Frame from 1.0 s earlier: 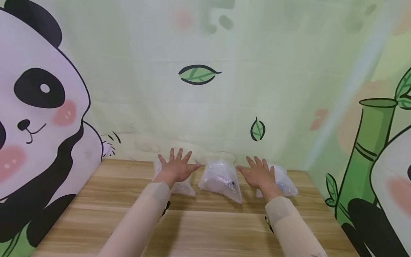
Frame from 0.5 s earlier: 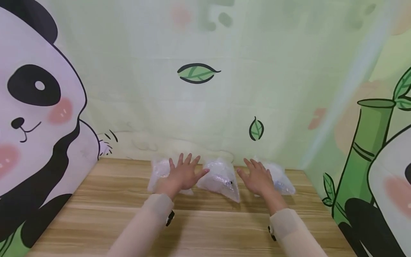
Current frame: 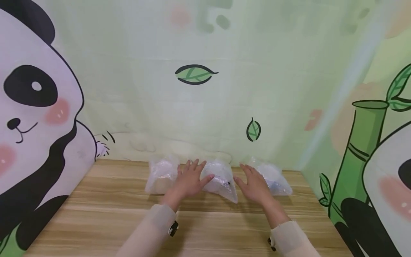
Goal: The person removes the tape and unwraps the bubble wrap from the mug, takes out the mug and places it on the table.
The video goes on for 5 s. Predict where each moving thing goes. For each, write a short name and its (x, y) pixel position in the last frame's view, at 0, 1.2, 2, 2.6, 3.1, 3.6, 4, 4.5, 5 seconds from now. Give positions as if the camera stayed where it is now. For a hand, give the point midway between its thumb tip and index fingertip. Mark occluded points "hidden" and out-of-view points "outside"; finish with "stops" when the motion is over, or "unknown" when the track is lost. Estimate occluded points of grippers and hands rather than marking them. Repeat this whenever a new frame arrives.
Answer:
bubble wrap sheet: (162, 178) (162, 178) (162, 178) (162, 178) (172, 170) (171, 171) (170, 173) (172, 176) (174, 178)
left hand: (207, 165) (189, 167) (155, 164) (152, 164) (157, 164) (160, 163) (158, 164) (160, 165) (158, 168)
right hand: (234, 167) (210, 175) (187, 174) (181, 174) (180, 174) (178, 175) (178, 176) (178, 179) (179, 182)

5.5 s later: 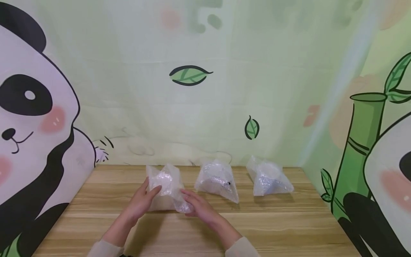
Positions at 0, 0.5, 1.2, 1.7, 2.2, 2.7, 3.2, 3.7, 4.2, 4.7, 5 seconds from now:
cream mug: (164, 191) (165, 197) (172, 208) (184, 213) (199, 218) (209, 219) (215, 220) stops
bubble wrap sheet: (166, 189) (168, 196) (175, 207) (188, 213) (203, 218) (213, 220) (218, 220) (219, 220) stops
left hand: (157, 176) (156, 182) (163, 191) (175, 196) (189, 201) (198, 202) (203, 202) (204, 201) (210, 202) (215, 204) (215, 204)
right hand: (182, 188) (188, 190) (194, 201) (206, 209) (219, 217) (228, 218) (233, 218) (233, 218) (228, 208) (221, 203) (220, 202)

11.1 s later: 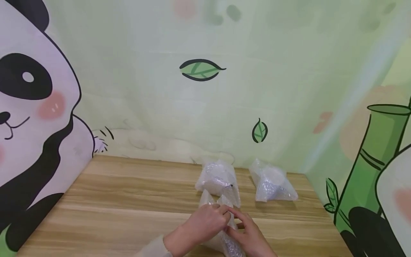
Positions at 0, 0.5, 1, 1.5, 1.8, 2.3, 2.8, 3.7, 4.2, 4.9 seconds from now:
bubble wrap sheet: (225, 226) (225, 226) (225, 225) (225, 225) (225, 225) (225, 225) (224, 225) (221, 224) (219, 224) (216, 224)
left hand: (222, 210) (222, 212) (222, 214) (221, 213) (221, 212) (220, 212) (222, 207) (218, 200) (217, 198) (215, 195)
right hand: (221, 210) (223, 209) (225, 215) (225, 217) (226, 218) (225, 211) (225, 209) (220, 210) (218, 210) (216, 210)

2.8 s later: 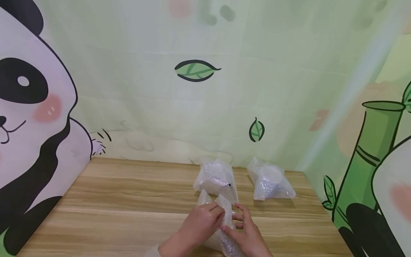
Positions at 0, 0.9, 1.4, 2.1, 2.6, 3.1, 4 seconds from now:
bubble wrap sheet: (222, 224) (219, 224) (217, 223) (214, 224) (211, 223) (207, 223) (201, 221)
left hand: (220, 207) (216, 200) (215, 198) (212, 195) (205, 192) (191, 188) (166, 189)
right hand: (224, 208) (218, 210) (216, 209) (214, 210) stops

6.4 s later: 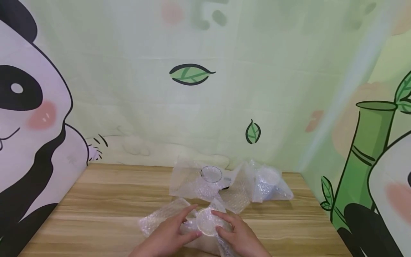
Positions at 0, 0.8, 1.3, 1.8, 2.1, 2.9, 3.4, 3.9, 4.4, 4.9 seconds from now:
bubble wrap sheet: (199, 226) (199, 227) (198, 228) (200, 228) (200, 228) (201, 228) (201, 228) (204, 228) (206, 228) (211, 229)
right hand: (209, 212) (209, 213) (210, 212) (210, 211) (210, 212) (209, 215) (215, 212) (221, 210) (232, 208) (247, 209)

